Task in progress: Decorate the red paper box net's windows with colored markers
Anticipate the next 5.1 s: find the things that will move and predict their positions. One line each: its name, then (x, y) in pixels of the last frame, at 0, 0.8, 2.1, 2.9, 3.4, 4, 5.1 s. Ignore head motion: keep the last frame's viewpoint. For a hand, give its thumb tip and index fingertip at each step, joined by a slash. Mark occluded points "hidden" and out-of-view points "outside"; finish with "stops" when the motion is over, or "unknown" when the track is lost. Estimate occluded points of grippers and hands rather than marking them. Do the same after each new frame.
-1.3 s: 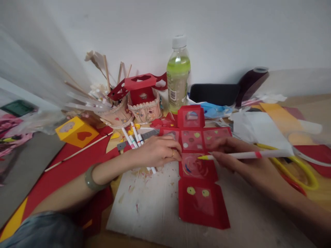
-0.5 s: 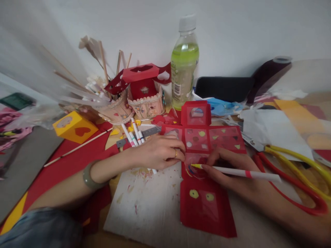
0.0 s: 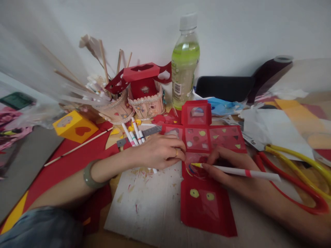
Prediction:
white marker with yellow tip: (236, 172) (240, 172) (244, 175) (246, 177) (247, 176) (257, 169) (258, 163)
right hand: (203, 164)/(212, 171) (203, 167)/(214, 173) (206, 168)/(217, 177) (209, 168)/(219, 176) (209, 167)/(220, 175) (211, 158)/(223, 167) (218, 152)/(230, 161)

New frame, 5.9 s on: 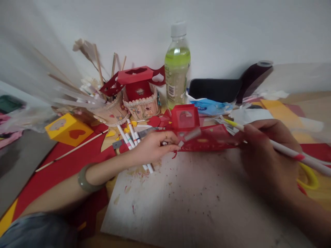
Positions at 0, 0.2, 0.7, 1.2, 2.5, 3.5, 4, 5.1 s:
red paper box net with decorated windows: (198, 136) (195, 128) (190, 129) (190, 129) (190, 129) (193, 160) (190, 162) (190, 162)
white marker with yellow tip: (277, 146) (270, 147) (253, 145) (254, 145) (255, 143) (280, 148) (250, 165) (232, 173)
left hand: (179, 145)/(177, 147) (177, 142)/(171, 142) (175, 140)/(171, 137) (174, 140)/(173, 136) (178, 141)/(174, 138) (172, 155)/(176, 160) (174, 161)/(174, 166) (176, 160)/(172, 161)
right hand: (242, 126)/(248, 132) (234, 126)/(237, 130) (224, 130)/(229, 129) (224, 130)/(228, 130) (227, 128)/(232, 129) (230, 136)/(238, 145) (206, 163)/(218, 167) (200, 171)/(210, 175)

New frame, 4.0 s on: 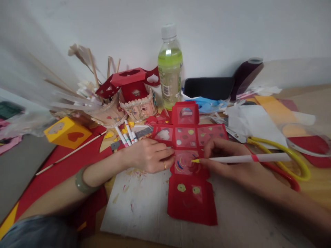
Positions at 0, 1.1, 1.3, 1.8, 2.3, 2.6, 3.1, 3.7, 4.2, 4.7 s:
white marker with yellow tip: (241, 159) (225, 168) (226, 168) (231, 167) (230, 168) (229, 169) (234, 166) (233, 166) (234, 164) (235, 164)
right hand: (201, 159)/(212, 163) (195, 167)/(205, 170) (195, 167)/(205, 170) (198, 167)/(208, 169) (199, 168)/(210, 170) (198, 169)/(209, 170) (201, 167)/(213, 168) (200, 166)/(212, 168) (200, 165)/(212, 167) (200, 162)/(211, 165)

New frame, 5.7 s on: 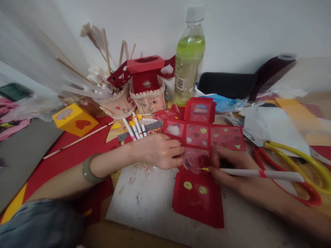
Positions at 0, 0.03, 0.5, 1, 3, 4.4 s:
white marker with yellow tip: (252, 173) (253, 172) (279, 163) (301, 176) (214, 177) (147, 121)
left hand: (183, 155)/(178, 157) (183, 155)/(178, 157) (179, 155)/(185, 157) (181, 163)/(204, 135) (183, 146)/(188, 139) (102, 71)/(107, 73)
right hand: (210, 167)/(223, 171) (210, 167)/(223, 171) (222, 150)/(236, 158) (257, 153)/(270, 171) (189, 168)/(177, 166) (137, 140)/(139, 141)

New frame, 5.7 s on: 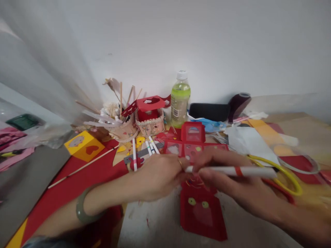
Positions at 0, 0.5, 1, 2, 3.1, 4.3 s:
white marker with red tip: (231, 171) hidden hidden (234, 192) (232, 192) (241, 193)

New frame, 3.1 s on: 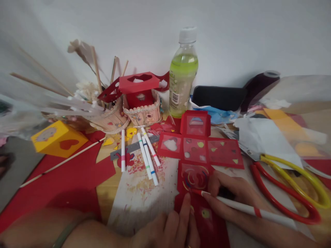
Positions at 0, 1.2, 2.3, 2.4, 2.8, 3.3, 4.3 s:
red paper box net with decorated windows: (195, 174) (195, 174) (195, 174) (195, 174) (195, 174) (197, 175) (197, 139)
white marker with red tip: (245, 209) (259, 212) (263, 211) (265, 209) (255, 179) (267, 194) (243, 170)
left hand: (192, 225)/(190, 214) (194, 225)/(190, 214) (193, 226)/(191, 214) (193, 226)/(191, 215) (191, 229)/(192, 215) (170, 166)/(180, 162) (181, 153)/(183, 155)
right hand: (203, 192)/(216, 203) (209, 193)/(226, 203) (213, 192)/(232, 202) (214, 191)/(233, 201) (208, 163)/(219, 169) (234, 175)/(224, 178) (220, 158)/(217, 156)

